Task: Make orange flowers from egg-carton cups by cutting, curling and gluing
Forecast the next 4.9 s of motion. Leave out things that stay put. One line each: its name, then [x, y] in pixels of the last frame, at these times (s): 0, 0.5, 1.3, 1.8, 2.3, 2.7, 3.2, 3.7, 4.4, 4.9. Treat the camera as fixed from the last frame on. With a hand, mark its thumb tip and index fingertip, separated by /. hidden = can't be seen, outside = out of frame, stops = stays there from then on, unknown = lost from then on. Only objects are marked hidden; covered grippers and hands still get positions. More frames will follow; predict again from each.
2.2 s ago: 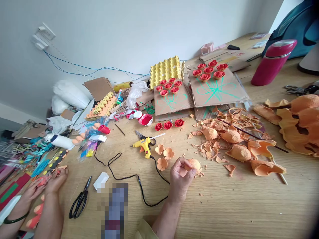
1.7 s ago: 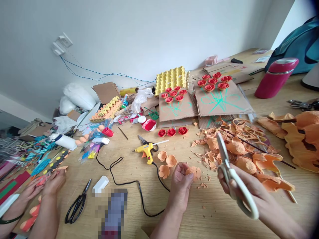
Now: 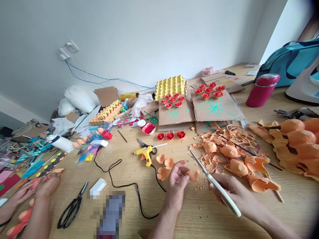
orange egg-carton cup: [193, 176] [186, 172] [189, 173] [191, 175] [193, 175] [192, 175] [189, 176] [189, 178] [199, 182] [196, 176]
white-handled scissors: [212, 181] [206, 185] [203, 187] [203, 187] [204, 188] [204, 189] [205, 188] [210, 178] [216, 171] [213, 174]
left hand: [191, 175]/[186, 163] [184, 171]/[179, 160] [188, 172]/[182, 162] [191, 174]/[184, 164] [192, 174]/[184, 162] [190, 175]/[182, 161] [188, 175]/[179, 158] [192, 176]/[184, 160] [207, 194]/[196, 164] [200, 183]/[192, 163]
right hand: [204, 185]/[218, 196] [206, 189]/[212, 193] [206, 191]/[207, 189] [206, 192]/[205, 186] [204, 194]/[212, 194] [205, 195]/[213, 198] [205, 194]/[214, 199] [206, 183]/[214, 189] [206, 181]/[206, 174] [203, 184]/[205, 180]

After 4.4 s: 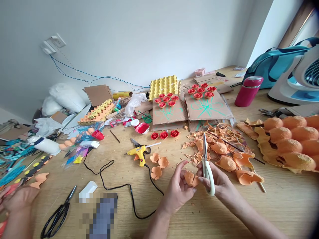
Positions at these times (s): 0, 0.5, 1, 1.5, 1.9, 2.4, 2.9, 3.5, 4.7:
orange egg-carton cup: [191, 179] [189, 173] [173, 166] [174, 167] [176, 168] [176, 169] [176, 166] [175, 166] [188, 172]
white-handled scissors: [207, 167] [205, 170] [192, 183] [193, 183] [194, 184] [195, 185] [195, 186] [195, 184] [204, 168]
left hand: [199, 190]/[188, 162] [192, 180]/[185, 161] [176, 171]/[170, 158] [181, 173]/[173, 160] [183, 175]/[175, 161] [183, 175]/[175, 161] [181, 174]/[173, 160] [179, 173]/[171, 160] [185, 176]/[180, 170]
right hand: [197, 177]/[198, 171] [195, 180]/[197, 177] [191, 191]/[198, 192] [192, 193]/[196, 191] [190, 195]/[195, 191] [193, 191]/[200, 195] [192, 192]/[200, 196] [194, 189]/[202, 197] [195, 181]/[196, 174]

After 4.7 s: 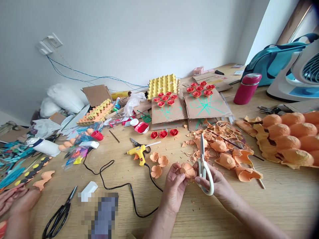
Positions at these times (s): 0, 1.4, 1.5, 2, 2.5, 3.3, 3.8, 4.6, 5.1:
orange egg-carton cup: [188, 171] [180, 173] [180, 173] [180, 174] [180, 174] [179, 175] [179, 174] [178, 175] [179, 171]
white-handled scissors: [204, 166] [201, 182] [201, 183] [199, 183] [199, 184] [199, 184] [199, 184] [199, 181] [201, 177]
right hand: [195, 179]/[196, 172] [198, 187]/[201, 191] [198, 189]/[201, 190] [198, 188]/[198, 183] [199, 190]/[198, 185] [200, 191]/[199, 186] [199, 190]/[202, 188] [199, 184]/[205, 189] [198, 180]/[206, 187]

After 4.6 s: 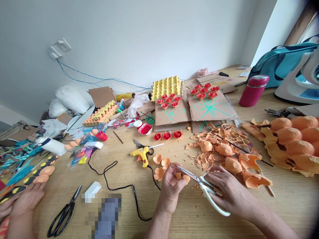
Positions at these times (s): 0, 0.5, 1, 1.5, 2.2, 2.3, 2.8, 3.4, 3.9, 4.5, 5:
orange egg-carton cup: [182, 178] [183, 174] [189, 180] [191, 181] [182, 174] [181, 174] [180, 171] [185, 174] [188, 175] stops
left hand: [187, 180]/[181, 168] [188, 175]/[184, 169] [186, 174]/[189, 170] [189, 174]/[188, 167] [183, 171]/[177, 164] [183, 171]/[177, 164] [178, 169]/[174, 162] [183, 171]/[180, 164] [186, 173]/[181, 166] [185, 172]/[181, 164] [184, 172]/[178, 161]
right hand: [203, 189]/[210, 194] [203, 184]/[212, 192] [205, 183]/[207, 201] unknown

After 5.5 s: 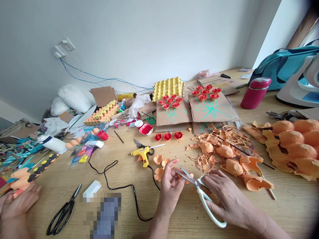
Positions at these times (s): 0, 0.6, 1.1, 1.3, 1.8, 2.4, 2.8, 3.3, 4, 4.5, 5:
orange egg-carton cup: [187, 178] [184, 177] [187, 179] [193, 186] [197, 185] [195, 179] [191, 177] [178, 169] [180, 173] stops
white-handled scissors: [200, 189] [201, 185] [204, 183] [209, 173] [212, 168] [214, 170] [213, 171] [201, 189] [200, 192] stops
left hand: [186, 175]/[178, 162] [186, 175]/[177, 160] [187, 176]/[178, 160] [196, 186]/[186, 165] [202, 198]/[193, 165] [201, 189]/[194, 167] [193, 182]/[187, 164] [179, 173]/[174, 160] [185, 178]/[178, 169] stops
right hand: [202, 197]/[204, 195] [203, 188]/[210, 195] [201, 186]/[210, 194] [203, 183]/[206, 184] [202, 182]/[203, 174] [202, 182]/[205, 175] [201, 184]/[204, 181] [196, 197]/[202, 198] [194, 201]/[199, 204] [197, 202]/[199, 202] [197, 202]/[199, 202]

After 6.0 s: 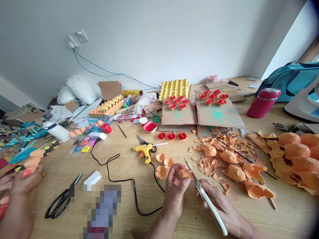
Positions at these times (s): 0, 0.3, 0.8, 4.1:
orange egg-carton cup: [184, 173] [183, 172] [182, 171] [194, 178]
left hand: [191, 178]/[183, 170] [189, 178]/[182, 168] [185, 177]/[179, 164] [196, 180]/[193, 173]

